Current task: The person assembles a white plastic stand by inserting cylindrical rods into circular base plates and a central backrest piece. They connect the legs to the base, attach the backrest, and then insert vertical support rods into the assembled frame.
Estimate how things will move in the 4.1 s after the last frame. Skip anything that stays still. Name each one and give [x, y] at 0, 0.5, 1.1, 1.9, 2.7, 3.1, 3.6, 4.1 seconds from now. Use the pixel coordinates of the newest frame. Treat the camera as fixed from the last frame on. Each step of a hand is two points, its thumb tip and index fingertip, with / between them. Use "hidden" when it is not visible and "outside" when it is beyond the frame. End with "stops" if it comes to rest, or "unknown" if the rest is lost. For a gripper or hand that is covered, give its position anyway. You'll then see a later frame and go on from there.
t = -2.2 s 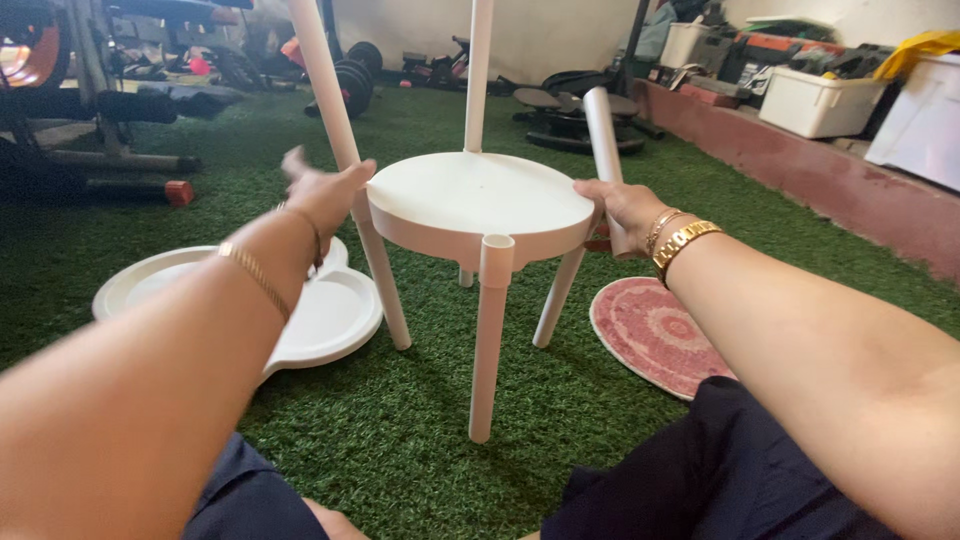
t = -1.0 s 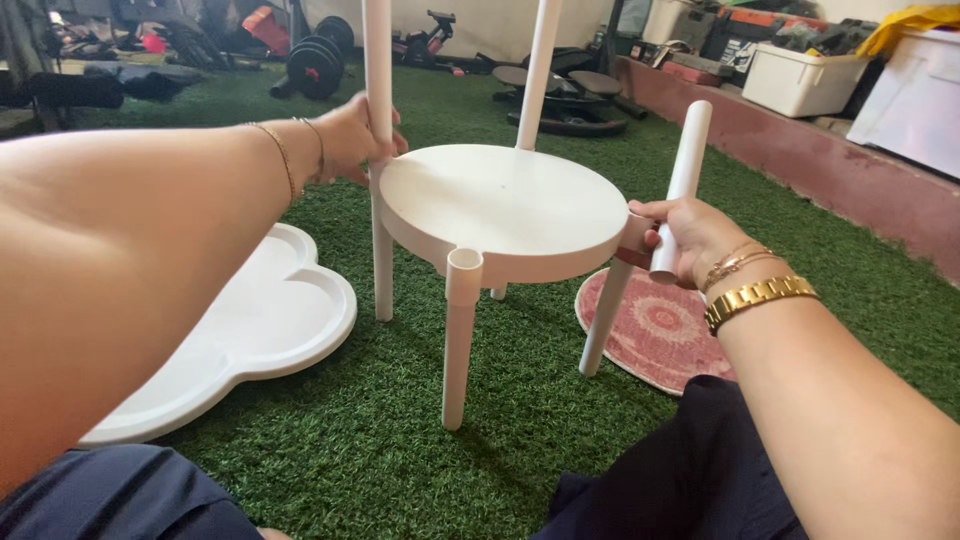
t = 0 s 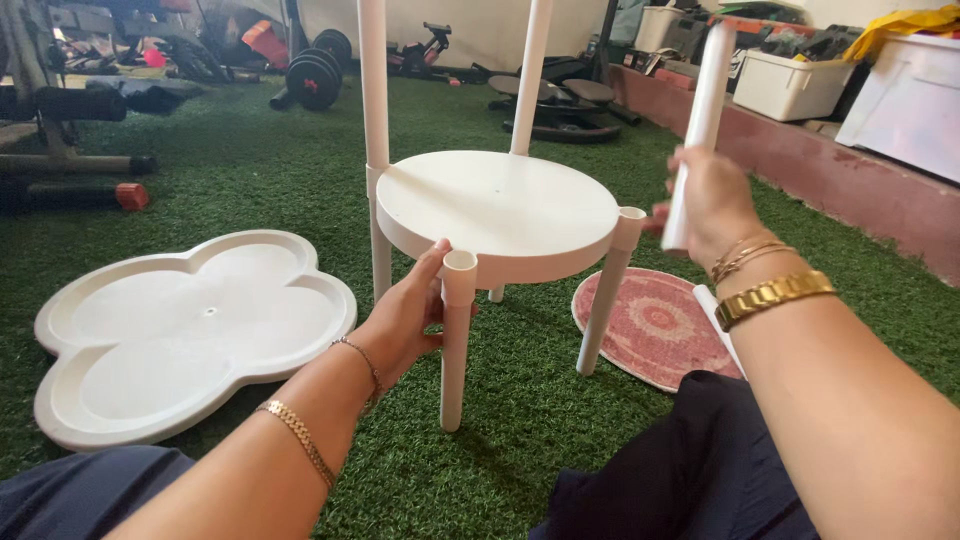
white round stand with legs: [497, 202] [500, 207] [498, 200] [493, 200] [472, 208] [474, 215] [487, 197] [493, 190]
white plastic rod: [699, 135] [633, 60] [634, 11] [664, 19] [447, 95] [457, 77] [476, 85] [466, 90]
left hand: [441, 243]/[476, 285] [447, 245]/[473, 278] [446, 239]/[469, 267] [442, 238]/[465, 263] [436, 238]/[473, 279] stops
right hand: [671, 149]/[663, 164] [672, 17]/[601, 11] outside [646, 48]/[605, 62] [423, 169]/[432, 149] [435, 193]/[420, 164] [442, 201]/[434, 176] [433, 208]/[446, 184]

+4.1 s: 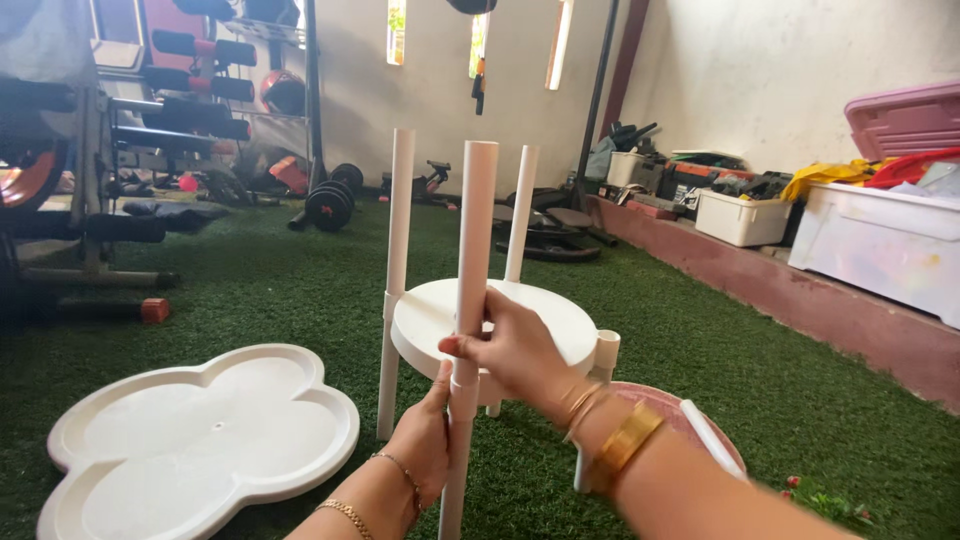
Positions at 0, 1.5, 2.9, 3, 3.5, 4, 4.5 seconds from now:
right hand: [447, 345]/[457, 324] [455, 366]/[456, 351] [464, 365]/[459, 333] [463, 360]/[465, 331] [458, 374]/[456, 319] [465, 368]/[454, 347] [457, 371]/[454, 345]

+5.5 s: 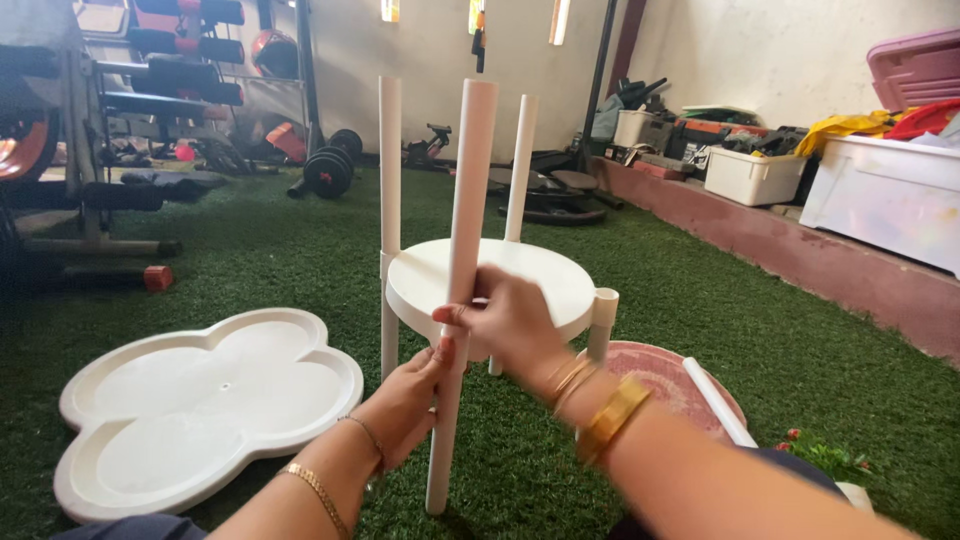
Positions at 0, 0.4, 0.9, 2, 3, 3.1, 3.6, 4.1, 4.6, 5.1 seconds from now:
white round stand with legs: [490, 283] [490, 285] [465, 283] [499, 286] [485, 274] [480, 274] [464, 277] stops
white plastic rod: [468, 204] [464, 199] [391, 178] [386, 186] [370, 188] [361, 184] [347, 173] stops
white plastic rod: [718, 401] [718, 401] [718, 401] [718, 401] [702, 267] [677, 248] [582, 235] [528, 233] [519, 234] [518, 236]
left hand: [444, 339]/[461, 350] [439, 338]/[461, 350] [374, 293]/[414, 335] [339, 318]/[346, 341] [477, 307]/[484, 320] [474, 312]/[479, 322] [461, 312]/[473, 322] stops
right hand: [443, 310]/[448, 296] [442, 316]/[441, 307] [568, 266]/[589, 263] [601, 319]/[577, 345] [693, 268]/[678, 269] [665, 243]/[648, 244] [543, 248]/[536, 253] [509, 280]/[507, 259] [499, 283]/[490, 263] [501, 301]/[492, 278]

